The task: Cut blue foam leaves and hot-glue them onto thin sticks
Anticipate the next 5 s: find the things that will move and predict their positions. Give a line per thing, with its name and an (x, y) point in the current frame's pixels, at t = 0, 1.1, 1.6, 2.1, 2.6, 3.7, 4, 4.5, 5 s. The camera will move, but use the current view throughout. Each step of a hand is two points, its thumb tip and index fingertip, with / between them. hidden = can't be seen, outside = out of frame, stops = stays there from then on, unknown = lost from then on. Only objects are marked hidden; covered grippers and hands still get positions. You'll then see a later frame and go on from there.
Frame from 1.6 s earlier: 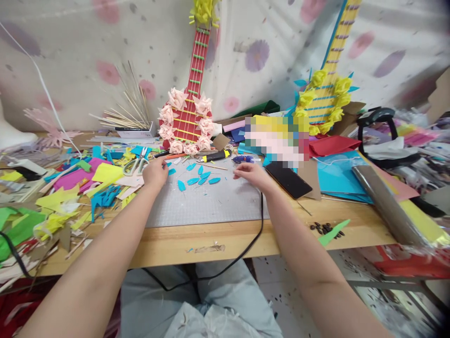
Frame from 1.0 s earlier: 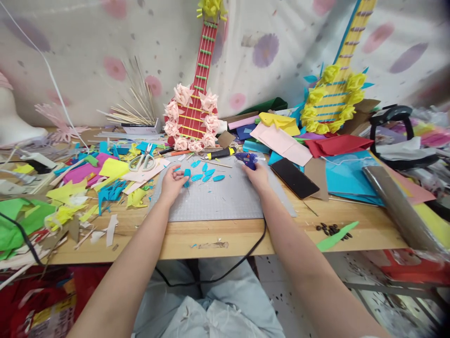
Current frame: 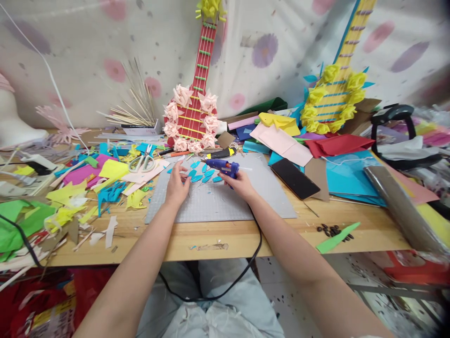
blue hot glue gun: (224, 167) (212, 175) (212, 175) (218, 171) (250, 160) (249, 164) stops
thin wooden stick: hidden hidden hidden hidden hidden hidden (214, 166) (211, 173) (205, 177)
left hand: (190, 178)/(183, 161) (191, 177)/(178, 164) (191, 177)/(178, 164) (191, 177)/(179, 164) (184, 174)/(173, 165) (183, 176)/(172, 167) (187, 177)/(180, 167) (191, 181)/(191, 171) (192, 183)/(195, 173)
right hand: (220, 175)/(221, 176) (208, 182)/(210, 182) (208, 182)/(210, 180) (214, 175)/(218, 176) (245, 166)/(252, 165) unknown

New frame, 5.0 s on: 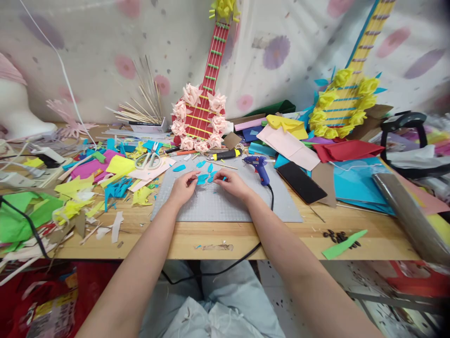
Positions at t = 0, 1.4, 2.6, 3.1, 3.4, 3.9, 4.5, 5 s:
blue foam leaf: (202, 178) (202, 177) (201, 177) (199, 178) (198, 177) (206, 164) (211, 169) (212, 169)
left hand: (198, 182)/(201, 172) (196, 178)/(197, 170) (196, 175)/(193, 169) (195, 175)/(194, 169) (195, 175)/(194, 171) (182, 170)/(177, 167) (180, 174)/(177, 167) (184, 180)/(186, 171)
right hand: (215, 181)/(215, 182) (211, 174)/(214, 173) (209, 174)/(209, 175) (207, 175)/(207, 178) (206, 176)/(206, 179) (214, 173)/(214, 176) (219, 176)/(220, 177) (218, 176)/(222, 179)

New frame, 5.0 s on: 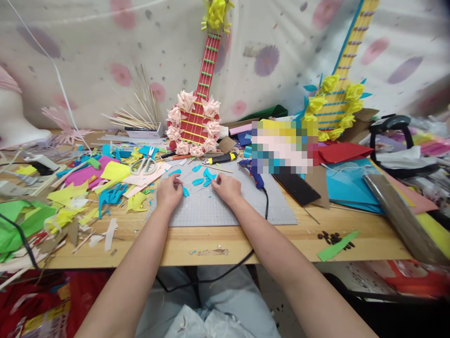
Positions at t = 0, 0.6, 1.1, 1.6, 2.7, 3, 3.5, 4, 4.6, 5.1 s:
blue hot glue gun: (252, 169) (252, 169) (252, 169) (252, 169) (252, 169) (252, 169) (252, 169) (252, 168) (258, 158) (220, 165)
blue foam leaf: (175, 173) hidden hidden hidden (178, 173) (187, 174) stops
thin wooden stick: hidden hidden hidden hidden (225, 170) (221, 170) (203, 173) (246, 174) (241, 160) (204, 176)
left hand: (180, 185)/(182, 176) (185, 183)/(183, 184) (184, 183)/(183, 181) (185, 180)/(189, 177) (174, 175)/(173, 177) (187, 169)/(187, 172) (204, 179)/(202, 182) (192, 175)/(192, 180) (194, 178)/(193, 180) (204, 183)/(205, 179)
right hand: (214, 180)/(217, 183) (217, 176)/(219, 180) (217, 176)/(219, 180) (218, 176)/(218, 180) (227, 183)/(231, 186) (224, 180)/(225, 181) (204, 176)/(205, 172) (249, 179)/(257, 184) (245, 163)/(247, 163) (206, 177)/(210, 172)

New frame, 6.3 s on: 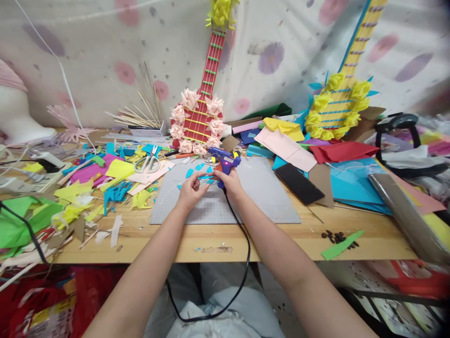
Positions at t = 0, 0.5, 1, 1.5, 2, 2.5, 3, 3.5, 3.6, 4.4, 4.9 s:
blue hot glue gun: (226, 161) (228, 160) (220, 171) (219, 171) (216, 173) (216, 172) (218, 171) (249, 162) (255, 163) (257, 169) (257, 169)
blue foam leaf: (190, 173) (191, 171) (193, 171) (192, 172) (193, 172) (193, 172) (193, 172) (191, 172) (191, 172) (191, 174) (199, 178)
thin wooden stick: (207, 174) (214, 167) hidden hidden hidden hidden hidden hidden hidden hidden (212, 168)
left hand: (208, 183)/(206, 174) (194, 174)/(193, 177) (191, 173)/(192, 176) (190, 173)/(191, 175) (191, 173)/(192, 175) (190, 173)/(192, 175) (190, 173)/(191, 174) (188, 172)/(188, 173) (187, 171)/(187, 173) (194, 178)/(195, 180) (195, 177)/(194, 179)
right hand: (214, 171)/(217, 167) (218, 169)/(224, 168) (216, 175)/(218, 184) (214, 175)/(217, 184) (211, 177)/(215, 185) (211, 176)/(215, 185) (212, 176)/(215, 183) (240, 165)/(242, 171) (248, 165)/(251, 169) (188, 176)/(189, 174) (214, 168)/(215, 171)

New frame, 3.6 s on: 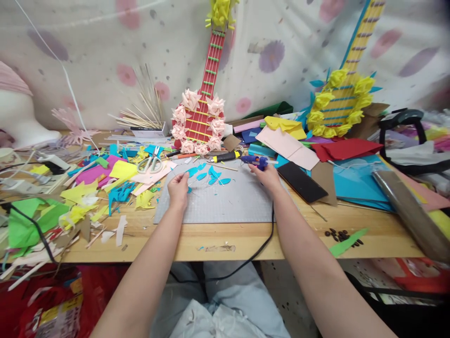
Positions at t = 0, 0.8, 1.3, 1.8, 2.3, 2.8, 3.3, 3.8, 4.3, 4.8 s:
blue foam leaf: (193, 172) (193, 174) (201, 177) (203, 178) (203, 178) (203, 177) (202, 177) (202, 176) (201, 176) (218, 163)
thin wooden stick: hidden hidden (214, 167) (212, 178) (211, 178) (210, 178) (208, 178) (209, 177) (209, 176) (224, 169)
left hand: (189, 171)/(189, 173) (196, 178)/(197, 179) (197, 177)/(196, 179) (199, 178)/(198, 180) (200, 178)/(199, 181) (199, 176)/(199, 178) (199, 176)/(195, 187) (201, 177)/(193, 187) (195, 174)/(196, 181) (181, 172)/(181, 171)
right hand: (249, 164)/(252, 168) (190, 176)/(191, 174) (215, 167)/(217, 171) (212, 179)/(212, 181) (210, 179)/(209, 181) (210, 178)/(209, 180) (207, 179)/(207, 181) (207, 179)/(207, 182) (210, 177)/(209, 179) (224, 170)/(223, 171)

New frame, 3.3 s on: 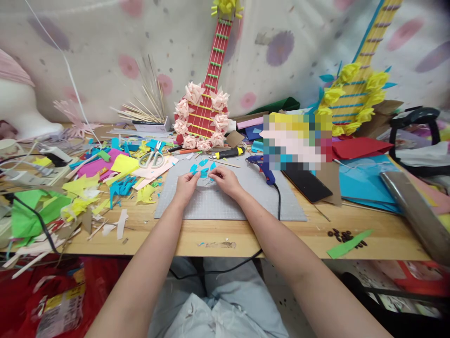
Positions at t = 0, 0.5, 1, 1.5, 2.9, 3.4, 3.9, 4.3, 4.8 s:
blue foam leaf: (204, 173) (203, 172) (203, 171) (220, 159) (216, 169) hidden hidden hidden hidden
thin wooden stick: (210, 174) (210, 173) (211, 172) (226, 166) (223, 177) hidden hidden hidden hidden
thin wooden stick: (229, 165) (229, 165) (229, 165) (229, 165) (229, 165) (216, 160) stops
left hand: (201, 172)/(196, 183) (202, 172)/(195, 183) (197, 170)/(197, 177) (183, 168)/(183, 167) (193, 182)/(195, 177) (185, 167)/(186, 163) (186, 171)/(186, 168) (189, 170)/(190, 171) (195, 168)/(194, 164)
right hand: (209, 175)/(209, 177) (209, 176)/(209, 178) (211, 173)/(211, 176) (226, 166)/(225, 168) (228, 181)/(228, 182) (224, 158)/(222, 159) (218, 157)/(219, 157) (216, 160)/(216, 160) (218, 162)/(217, 164)

